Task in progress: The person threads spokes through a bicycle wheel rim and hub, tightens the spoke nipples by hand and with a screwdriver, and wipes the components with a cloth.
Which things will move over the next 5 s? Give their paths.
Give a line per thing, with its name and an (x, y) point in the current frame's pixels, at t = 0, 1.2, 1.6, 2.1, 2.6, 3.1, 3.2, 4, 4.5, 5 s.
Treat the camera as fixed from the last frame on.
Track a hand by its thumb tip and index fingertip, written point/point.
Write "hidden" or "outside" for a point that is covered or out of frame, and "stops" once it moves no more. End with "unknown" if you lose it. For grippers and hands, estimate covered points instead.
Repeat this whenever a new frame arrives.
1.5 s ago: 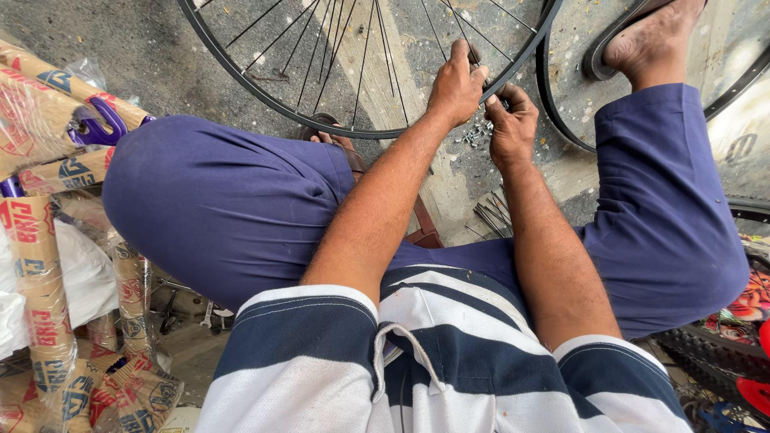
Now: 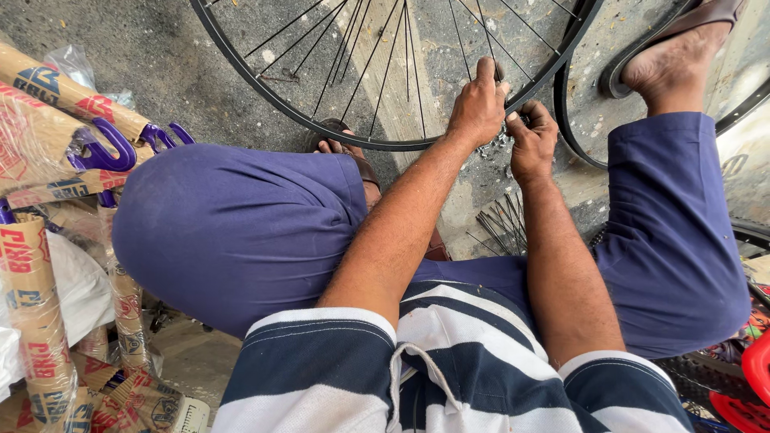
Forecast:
black spoked bicycle wheel: (395, 46) (380, 37) (365, 28) (379, 48) outside outside outside outside outside outside
small metal screwdriver: hidden hidden (443, 167) (443, 167) (530, 74) (601, 366) (589, 342) (570, 258) (540, 224) (577, 252)
left hand: (506, 82)/(495, 73) (509, 74)/(499, 62) (495, 79)/(485, 71) (516, 84)/(502, 59) (449, 66)/(439, 19) (420, 66)/(415, 29) (425, 71)/(419, 34) (437, 90)/(433, 54) (449, 102)/(444, 67) (460, 86)/(456, 57)
right hand: (509, 114)/(512, 112) (505, 103)/(508, 94) (505, 102)/(506, 100) (443, 124)/(443, 117) (492, 70)/(482, 47) (512, 213)/(524, 179) (511, 209)/(523, 175) (536, 209)/(538, 168) (525, 219)/(531, 156) (498, 198)/(521, 182)

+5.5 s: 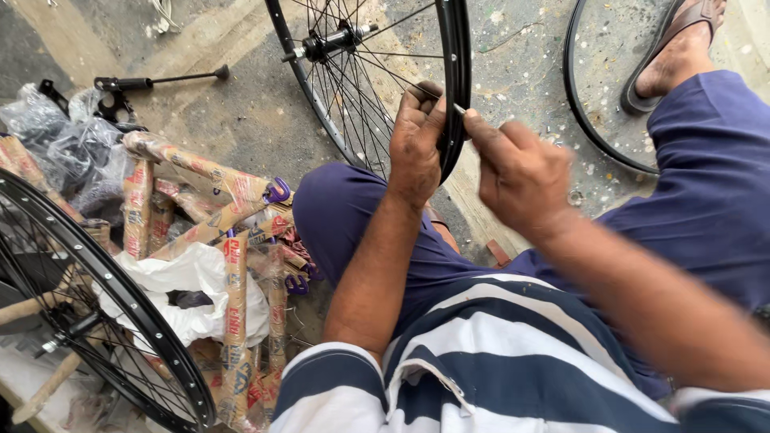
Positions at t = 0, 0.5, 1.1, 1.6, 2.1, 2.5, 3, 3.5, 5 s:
black spoked bicycle wheel: (367, 60) (381, 61) (417, 100) (432, 105) (431, 99) (437, 110) (445, 121) (452, 124) (448, 119)
small metal screwdriver: (462, 112) (525, 142) (506, 205) stops
left hand: (441, 101)/(440, 92) (440, 100)/(441, 89) (496, 101)/(490, 92) (531, 87)/(516, 81) (544, 96)/(533, 94) (559, 112)/(545, 110) (567, 121)/(552, 118) (576, 122)/(561, 120) (574, 124)/(558, 120)
right hand: (473, 143)/(462, 119) (511, 146)/(511, 132) (537, 170)/(548, 155) (531, 183)/(528, 176) (545, 163)/(547, 158) (632, 112)/(624, 107) (641, 123)/(628, 130) (608, 144)/(610, 135) (592, 137)/(600, 125)

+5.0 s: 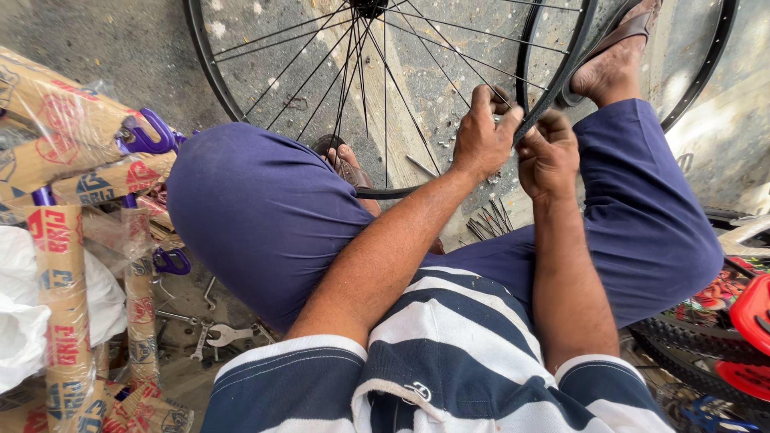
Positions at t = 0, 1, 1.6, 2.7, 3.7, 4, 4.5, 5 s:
black spoked bicycle wheel: (383, 60) (386, 1) (377, 15) (392, 14) (394, 9) stops
left hand: (516, 108)/(501, 98) (502, 92)/(476, 75) (479, 97)/(463, 88) (505, 90)/(516, 77) (486, 42)/(482, 27) (361, 34)/(343, 15) (370, 75)/(354, 62) (377, 69)/(361, 61)
right hand: (528, 127)/(537, 115) (496, 110)/(501, 104) (499, 109)/(494, 103) (516, 100)/(514, 99) (522, 89)/(523, 91) (532, 81)/(532, 84) (506, 88)/(521, 79) (493, 96)/(512, 85)

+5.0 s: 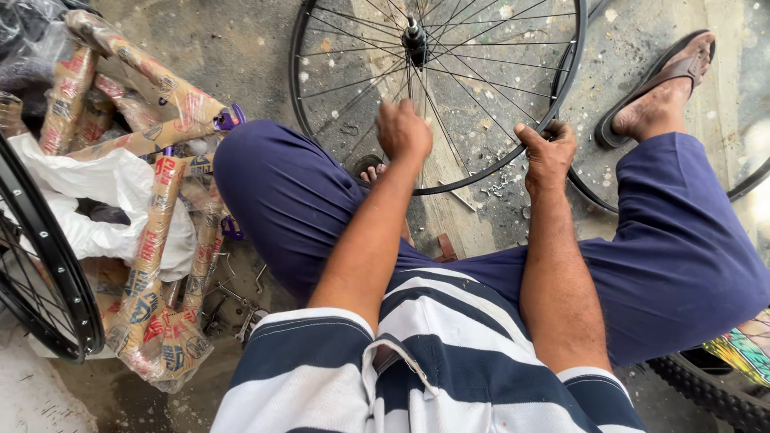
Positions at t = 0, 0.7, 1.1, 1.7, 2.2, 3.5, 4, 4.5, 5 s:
black spoked bicycle wheel: (433, 58) (421, 83) (415, 87) (418, 97) (423, 113) (431, 70) (430, 41) (429, 38) (425, 56)
left hand: (417, 105)/(405, 100) (504, 142)/(492, 143) (517, 116)/(500, 155) (526, 135)/(516, 144) (538, 142)/(521, 146) (523, 146)/(529, 131) (516, 135)/(524, 126) stops
right hand: (520, 127)/(542, 120) (544, 151)/(543, 138) (550, 156)/(553, 149) (524, 170)/(532, 157) (542, 166)/(545, 162) (530, 152)/(538, 147) (530, 156)/(530, 142) (538, 141)/(539, 140) (536, 150)/(538, 145)

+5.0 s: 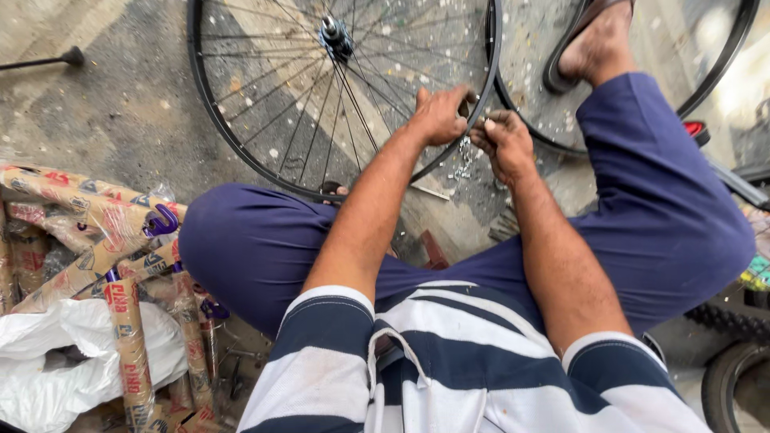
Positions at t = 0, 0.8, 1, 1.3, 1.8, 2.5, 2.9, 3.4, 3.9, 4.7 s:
black spoked bicycle wheel: (343, 58) (347, 97) (350, 104) (356, 108) (367, 114) (366, 114) (354, 116) (352, 117) (347, 119) (342, 110)
left hand: (465, 116)/(471, 101) (414, 118)/(406, 118) (435, 136)/(426, 133) (455, 124)/(445, 118) (471, 115)/(458, 105) (473, 118)/(459, 106) (466, 104)/(445, 87) (459, 110)/(440, 95) (453, 114)/(437, 98) (454, 111)/(434, 95)
right hand: (488, 121)/(488, 114) (495, 115)/(490, 111) (497, 114)/(495, 110) (488, 141)/(485, 129) (487, 140)/(488, 133) (479, 136)/(485, 132) (468, 125)/(475, 114) (476, 136)/(475, 125) (455, 171)/(451, 163) (468, 181)/(458, 183)

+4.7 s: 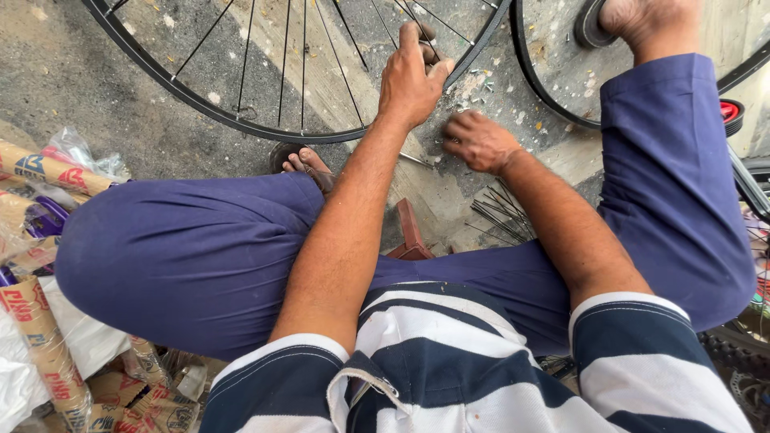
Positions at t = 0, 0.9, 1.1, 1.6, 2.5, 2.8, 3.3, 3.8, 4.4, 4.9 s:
black spoked bicycle wheel: (301, 46) outside outside outside outside outside outside outside outside outside
left hand: (447, 61)/(424, 35) (452, 55)/(431, 28) (448, 51)/(431, 21) (444, 56)/(420, 25) (461, 74)/(424, 42) outside outside (278, 59)/(264, 30) (265, 46)/(258, 38) (358, 31)/(355, 34)
right hand: (454, 142)/(442, 143) (490, 119)/(478, 111) (479, 101)/(477, 94) (511, 62)/(496, 90) (485, 57)/(473, 69) (500, 27)/(485, 49) (497, 22)/(496, 28) outside/(476, 12) (477, 4)/(476, 21) (478, 2)/(476, 26)

